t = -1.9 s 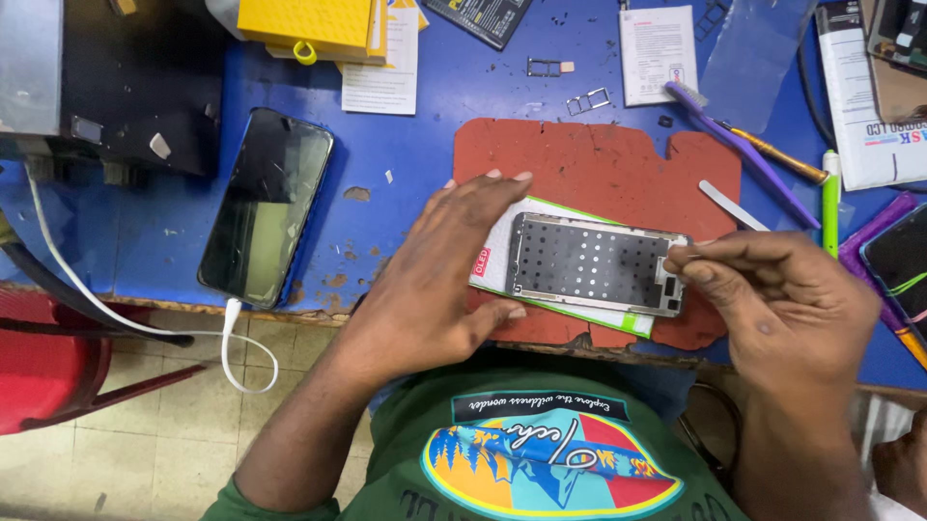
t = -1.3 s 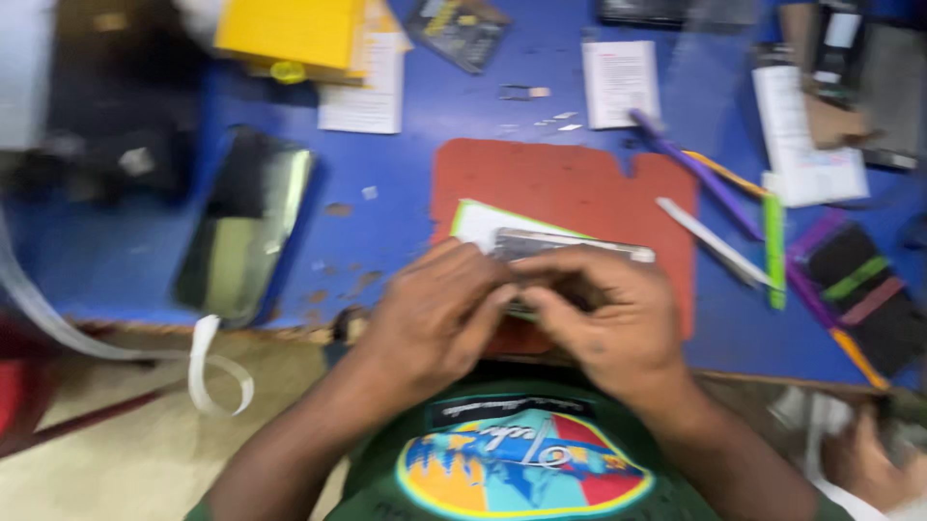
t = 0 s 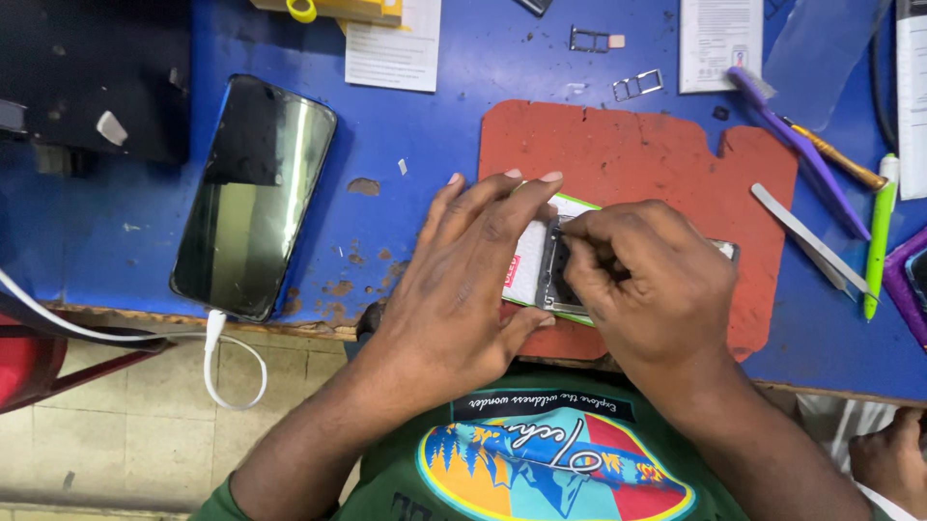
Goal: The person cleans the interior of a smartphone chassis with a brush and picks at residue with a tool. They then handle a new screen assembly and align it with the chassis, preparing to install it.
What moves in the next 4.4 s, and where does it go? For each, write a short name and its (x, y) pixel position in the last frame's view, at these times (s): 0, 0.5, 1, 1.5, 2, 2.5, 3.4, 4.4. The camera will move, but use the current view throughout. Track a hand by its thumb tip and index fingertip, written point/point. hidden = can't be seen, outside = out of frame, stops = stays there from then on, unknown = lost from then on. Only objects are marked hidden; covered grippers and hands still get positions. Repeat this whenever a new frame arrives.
left hand: (540, 321)/(549, 176) (532, 307)/(533, 161) (534, 306)/(532, 164) (533, 308)/(528, 160) (530, 310)/(531, 165) (532, 313)/(530, 168) stops
right hand: (575, 240)/(581, 227) (569, 250)/(565, 233) (566, 258)/(561, 241) (564, 266)/(560, 251) (562, 285)/(557, 269) (560, 287)/(553, 273) (565, 288)/(566, 276) (557, 302)/(550, 294)

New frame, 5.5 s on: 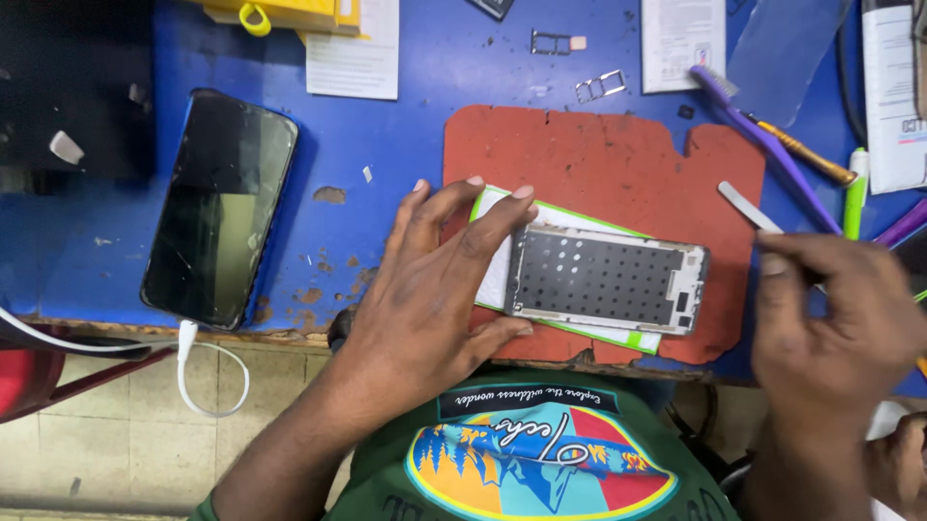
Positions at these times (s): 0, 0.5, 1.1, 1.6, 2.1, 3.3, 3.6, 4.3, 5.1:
smartphone chassis with dotted black panel: (607, 278) (717, 442) (526, 365) (538, 327) (472, 316) (486, 354) (493, 343) (452, 283) (435, 289)
purple toothbrush: (768, 148) (768, 148) (760, 95) (590, 216) (661, 147) (808, 156) (820, 191) stops
white and green screen package: (558, 265) (606, 314) stops
left hand: (527, 335)/(524, 196) (705, 510)/(811, 506) (408, 278)/(536, 145) (556, 289)/(577, 166) (485, 278)/(492, 142) (489, 318)/(498, 205) (509, 326)/(509, 235) (387, 214)/(395, 105) (341, 216)/(370, 123)
right hand: (776, 251)/(773, 247) (661, 393)/(751, 275) (831, 158)/(863, 101) (666, 297)/(677, 269) (694, 238)/(704, 213) (842, 182)/(855, 174) (819, 208)/(831, 213) (678, 283)/(669, 265) (619, 314)/(622, 301)

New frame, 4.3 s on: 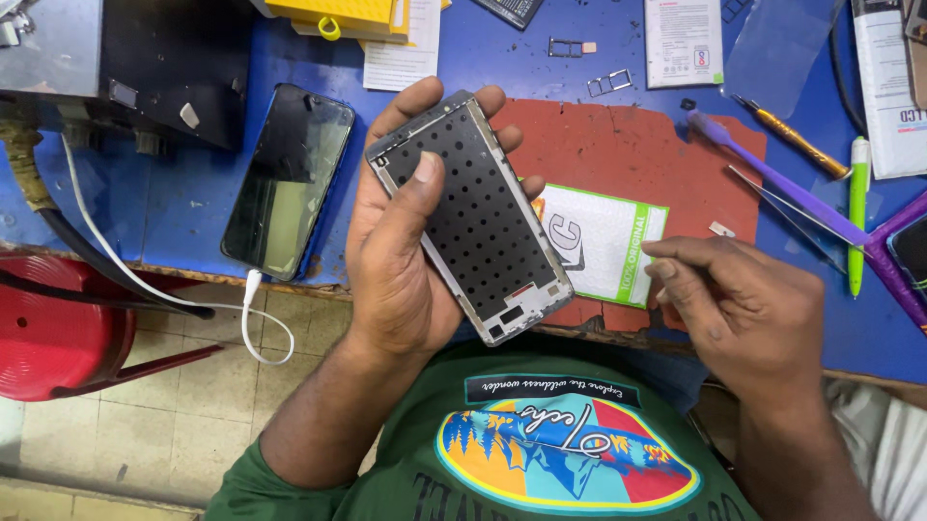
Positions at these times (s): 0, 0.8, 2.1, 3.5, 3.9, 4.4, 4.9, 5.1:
smartphone chassis with dotted black panel: (471, 217) (459, 222) (522, 243) (491, 253) (497, 201) (566, 271) (562, 280) (561, 279)
small metal razor blade: (721, 230) (721, 230) (721, 230) (721, 230) (684, 235) (637, 242) (583, 233) (580, 232)
left hand: (429, 157)/(437, 96) (400, 160)/(421, 109) (451, 158)/(534, 135) (402, 181)/(493, 123) (499, 288)/(422, 118) (552, 364)/(548, 377) (554, 381)/(563, 388) (553, 382)/(561, 388)
right hand: (664, 258)/(656, 243) (614, 284)/(615, 272) (509, 386)/(474, 352) (780, 240)/(779, 230) (728, 243)/(744, 237) (653, 246)/(661, 227) (596, 238)/(600, 229) (595, 239)/(600, 230)

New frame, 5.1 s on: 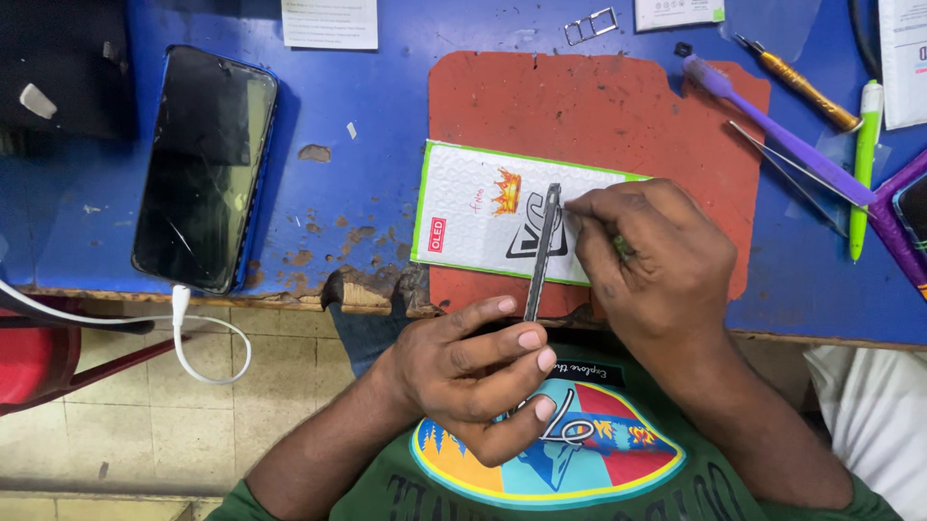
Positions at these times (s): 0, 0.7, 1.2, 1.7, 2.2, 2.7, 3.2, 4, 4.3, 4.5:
smartphone chassis with dotted black panel: (540, 268) (540, 268) (537, 270) (537, 269) (476, 267) (485, 235) (373, 235) (449, 253) (512, 283) (455, 273)
purple toothbrush: (779, 132) (779, 132) (779, 132) (779, 132) (779, 132) (727, 215) (750, 232) (783, 176) (551, 223) (604, 201)
small metal razor blade: (562, 205) (563, 208) (558, 224) (545, 284) (654, 225) stops
left hand: (533, 386)/(542, 404) (529, 379)/(541, 403) (530, 374)/(541, 399) (523, 376)/(536, 399) (502, 361)/(361, 277) (428, 358)/(319, 116) (321, 366)/(186, 143) (361, 369)/(305, 149) (437, 395)/(409, 151) (368, 389)/(322, 153)
right hand: (580, 216)/(585, 207) (582, 218)/(587, 209) (572, 233)/(579, 226) (566, 298)/(568, 284) (722, 208)/(721, 201) (736, 224)/(741, 204) (727, 257)/(744, 243) (779, 180)/(787, 175) (626, 248)/(643, 230) (658, 233)/(662, 211)

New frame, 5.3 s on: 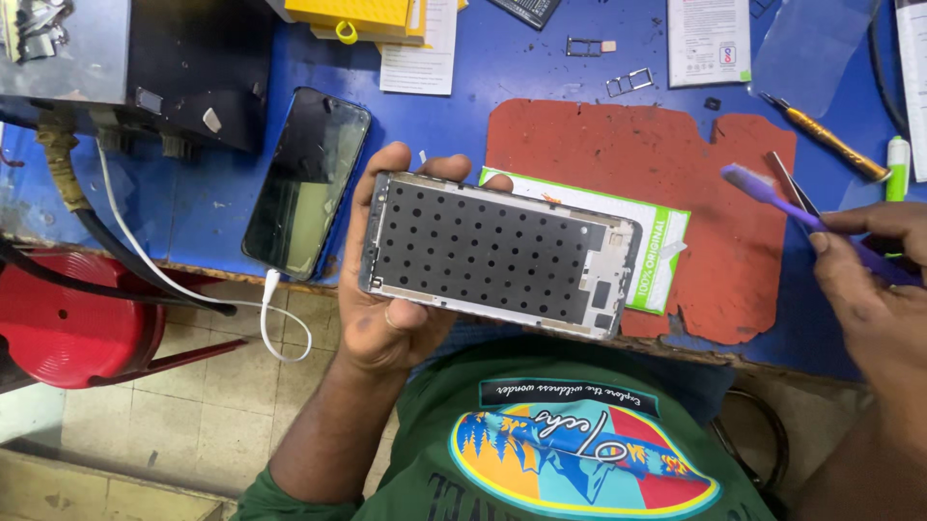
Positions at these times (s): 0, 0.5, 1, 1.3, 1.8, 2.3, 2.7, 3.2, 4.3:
smartphone chassis with dotted black panel: (500, 256) (497, 262) (507, 261) (464, 255) (581, 223) (571, 214) (571, 214) (568, 213) (563, 216)
purple toothbrush: (814, 221) (787, 215) (727, 222) stops
small metal razor blade: (672, 249) (672, 249) (670, 248) (655, 257) (622, 242) (587, 226) (591, 199) hidden (570, 234)
left hand: (420, 308)/(403, 148) (409, 306)/(418, 147) (412, 292)/(441, 141) (407, 234)/(429, 131) (617, 157)/(604, 115) (594, 140)/(584, 117) (590, 142)/(582, 116) (584, 138)/(580, 116) (578, 136)/(573, 120)
right hand: (827, 242)/(836, 242) (803, 234)/(814, 231) (689, 248)/(690, 230) (666, 260)/(668, 239) (678, 260)/(687, 254) (612, 242)/(607, 226) (602, 207)/(614, 192) (596, 163)/(610, 159) (583, 237)/(582, 221)

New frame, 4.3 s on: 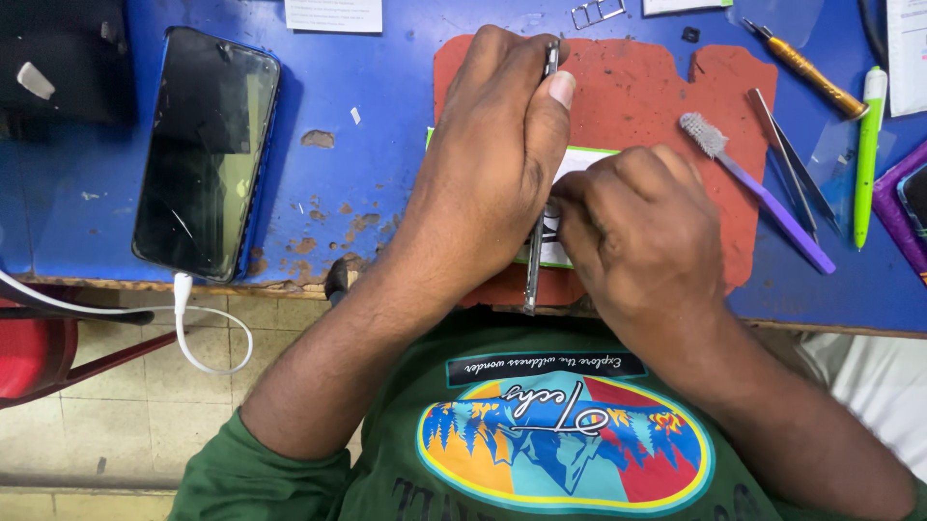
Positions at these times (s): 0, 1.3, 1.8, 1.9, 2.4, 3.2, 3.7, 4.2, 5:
smartphone chassis with dotted black panel: (543, 188) (537, 186) (541, 190) (542, 188) (535, 193) (532, 194) (533, 194) (536, 187) (460, 137)
purple toothbrush: (758, 191) (758, 191) (758, 191) (758, 191) (758, 191) (758, 191) (758, 191) (758, 191) (863, 164)
small metal razor blade: (550, 207) (567, 269) hidden hidden hidden (528, 281) (529, 279) (640, 236) (778, 286)
left hand: (560, 80)/(552, 54) (556, 82)/(548, 56) (559, 85)/(550, 54) (558, 86)/(549, 56) (553, 90)/(544, 59) (547, 91)/(542, 62) (551, 89)/(544, 62) (556, 82)/(544, 29) (428, 136)/(402, 28)
right hand: (566, 209)/(566, 191) (584, 265)/(587, 260) (586, 126)/(585, 110) (578, 123)/(581, 109) (563, 213)/(556, 190) (553, 287)/(549, 271) (552, 290)/(550, 272) (653, 230)/(653, 217) (840, 179)/(850, 160)

